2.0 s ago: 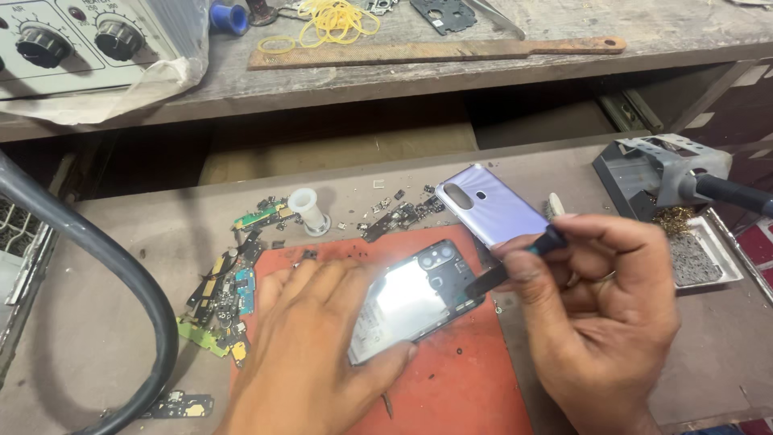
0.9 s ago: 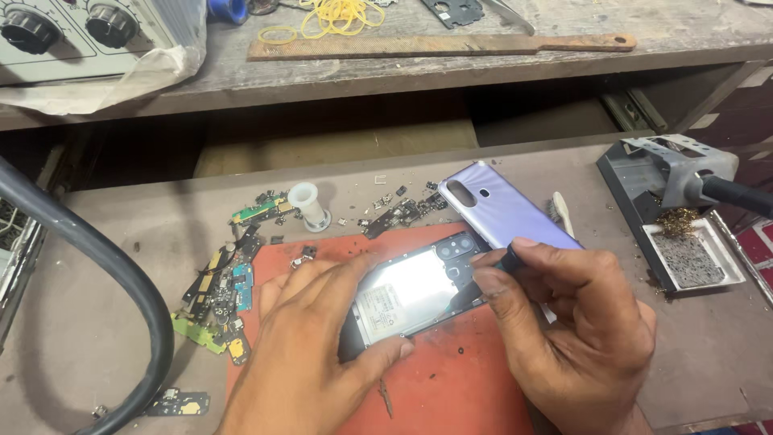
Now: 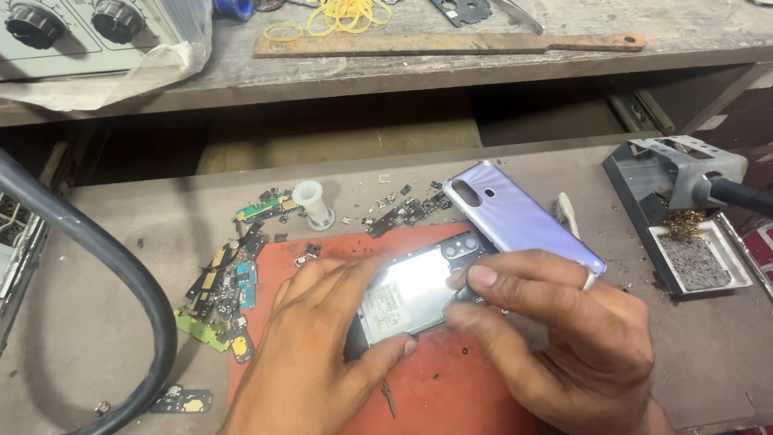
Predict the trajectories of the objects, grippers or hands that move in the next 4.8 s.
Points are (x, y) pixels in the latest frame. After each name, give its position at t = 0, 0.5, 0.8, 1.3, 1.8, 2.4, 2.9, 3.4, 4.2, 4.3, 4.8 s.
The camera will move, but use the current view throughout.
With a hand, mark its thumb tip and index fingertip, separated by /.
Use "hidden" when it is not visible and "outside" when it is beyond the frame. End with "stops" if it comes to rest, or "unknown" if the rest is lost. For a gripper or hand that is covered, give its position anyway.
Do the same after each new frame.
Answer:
black and teal precision screwdriver: (469, 291) (469, 287) (476, 287) (479, 277) (481, 274) (480, 279) (479, 281) (483, 279) (489, 272) (487, 276) (478, 281)
right hand: (468, 315)/(483, 281) (474, 305)/(478, 271) (486, 299)/(498, 277) (484, 294)/(495, 264) (480, 291)/(495, 261) (471, 304)/(498, 257) (483, 311)/(500, 269) (495, 290)/(502, 270) (495, 284)/(514, 261) (491, 284)/(506, 256) (482, 291)/(493, 264)

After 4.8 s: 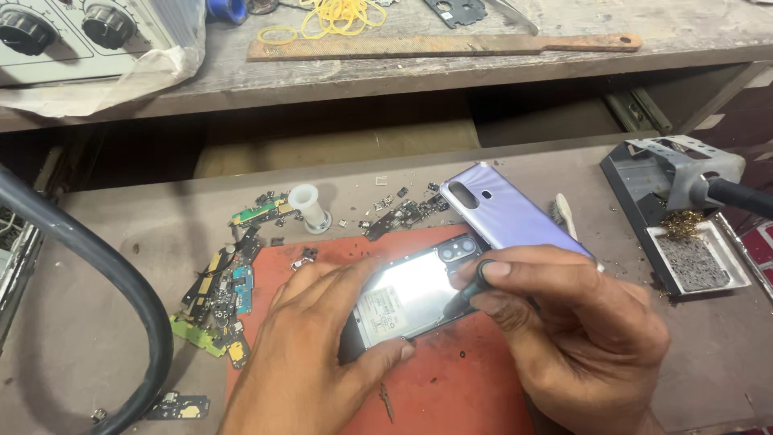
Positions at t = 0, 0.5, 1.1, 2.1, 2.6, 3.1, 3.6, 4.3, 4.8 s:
black smartphone with exposed silver battery: (408, 297) (409, 297) (410, 297) (413, 297) (427, 294) (438, 289) (437, 288) (434, 289) (429, 289)
black and teal precision screwdriver: (475, 285) (474, 282) (471, 288) (480, 277) (534, 257) (539, 257) (538, 260) (520, 273) (510, 280)
left hand: (400, 353)/(374, 262) (401, 353)/(375, 259) (401, 353)/(374, 258) (402, 354)/(379, 257) (428, 334)/(438, 312) (440, 339)/(447, 323) (447, 340)/(445, 325) (421, 326)/(445, 301) (422, 326)/(443, 301)
right hand: (479, 295)/(490, 268) (483, 303)/(495, 268) (469, 316)/(492, 279) (478, 296)/(502, 253) (548, 266)/(591, 224) (554, 269)/(587, 222) (544, 274)/(576, 231) (518, 293)/(553, 253) (509, 296)/(538, 254)

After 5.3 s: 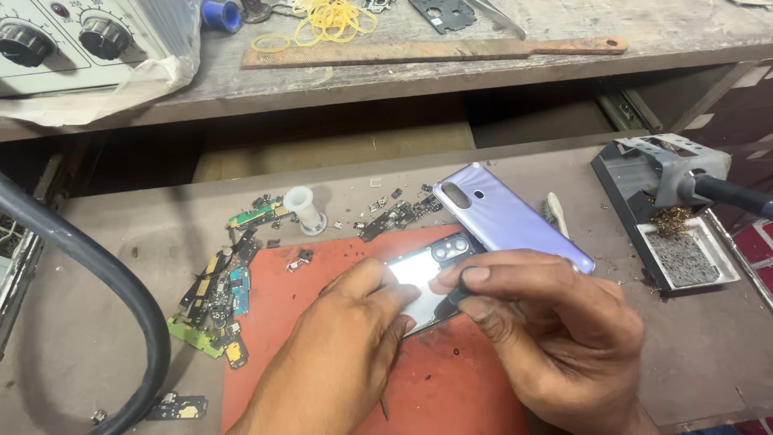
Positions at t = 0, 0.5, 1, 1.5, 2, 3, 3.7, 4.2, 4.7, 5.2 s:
black smartphone with exposed silver battery: (407, 289) (408, 289) (409, 288) (412, 287) (415, 288) (407, 297) (403, 310) stops
black and teal precision screwdriver: (459, 294) (464, 286) (476, 278) (517, 255) (519, 259) (496, 256) (410, 238) (388, 243) stops
left hand: (401, 327)/(416, 297) (397, 325)/(415, 296) (399, 322)/(420, 296) (430, 329)/(428, 323) (405, 319)/(402, 312) (384, 358)/(346, 269) (382, 373)/(351, 283) (387, 383)/(349, 288) (388, 384)/(356, 286) (389, 383)/(355, 290)
right hand: (468, 305)/(471, 276) (462, 321)/(489, 273) (468, 291)/(489, 250) (511, 272)/(549, 230) (527, 262)/(560, 227) (520, 256)/(548, 221) (420, 229)/(446, 183) (396, 245)/(423, 218) (398, 240)/(425, 214) (386, 240)/(412, 211)

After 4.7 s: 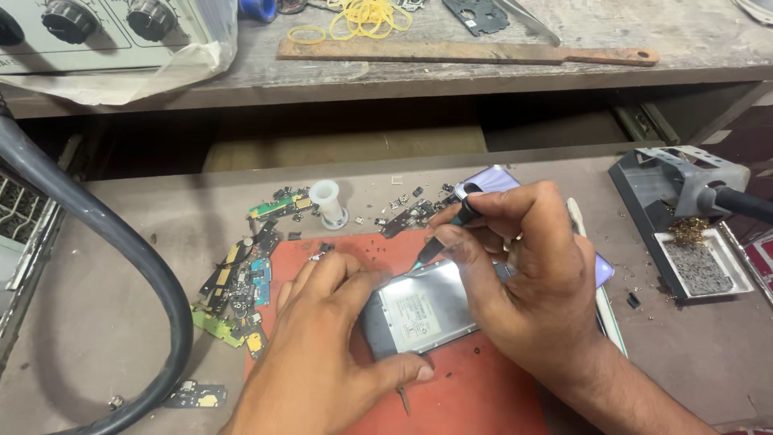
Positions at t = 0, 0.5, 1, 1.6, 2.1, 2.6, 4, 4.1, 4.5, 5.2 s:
black and teal precision screwdriver: (441, 237) (439, 236) (421, 229) (422, 229) (418, 222) (413, 224) (421, 220) (418, 222) (423, 223) (426, 220)
right hand: (450, 234)/(482, 210) (440, 234)/(470, 205) (421, 233)/(435, 206) (431, 223)/(440, 191) (423, 216)/(428, 181) (411, 223)/(419, 188) (433, 206)/(437, 181) (430, 214)/(435, 189) (433, 212)/(446, 191) (441, 205)/(447, 181)

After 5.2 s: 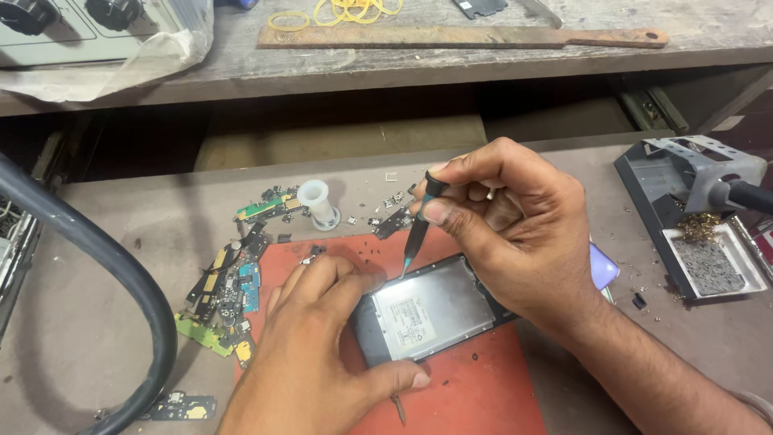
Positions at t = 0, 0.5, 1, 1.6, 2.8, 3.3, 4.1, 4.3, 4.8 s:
right hand: (435, 208)/(441, 183) (422, 231)/(431, 207) (413, 236)/(425, 211) (424, 223)/(436, 205) (430, 230)/(436, 195) (431, 226)/(437, 190) (419, 243)/(424, 194) (428, 228)/(430, 186) (431, 238)/(428, 203)

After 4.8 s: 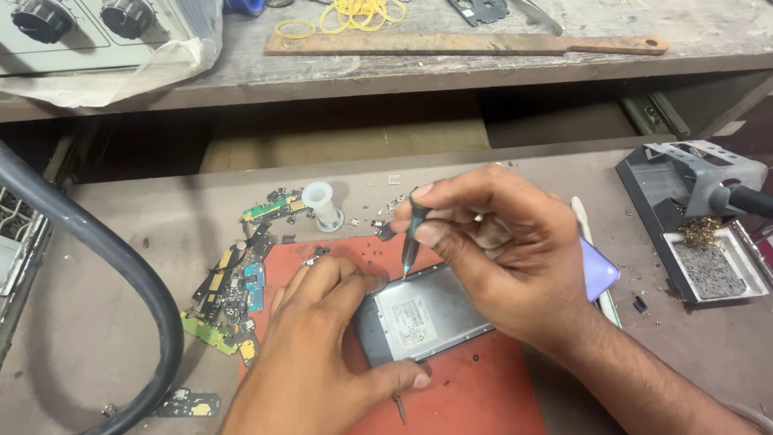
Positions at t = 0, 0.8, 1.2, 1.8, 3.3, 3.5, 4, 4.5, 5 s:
black and teal precision screwdriver: (413, 233) (417, 235) (418, 231) (453, 209) (454, 205) (450, 211) (417, 237) (406, 248) (388, 262)
left hand: (420, 381)/(385, 282) (420, 386)/(386, 286) (421, 389)/(383, 282) (403, 296)/(401, 277) (393, 361)/(353, 278) (398, 382)/(362, 289) (404, 399)/(364, 295) (402, 405)/(360, 298) (401, 408)/(363, 299)
right hand: (431, 237)/(428, 202) (432, 228)/(433, 196) (416, 236)/(433, 188) (454, 201)/(481, 158) (462, 196)/(496, 144) (459, 197)/(478, 147) (416, 248)/(448, 186) (405, 264)/(428, 205) (385, 293)/(399, 233)

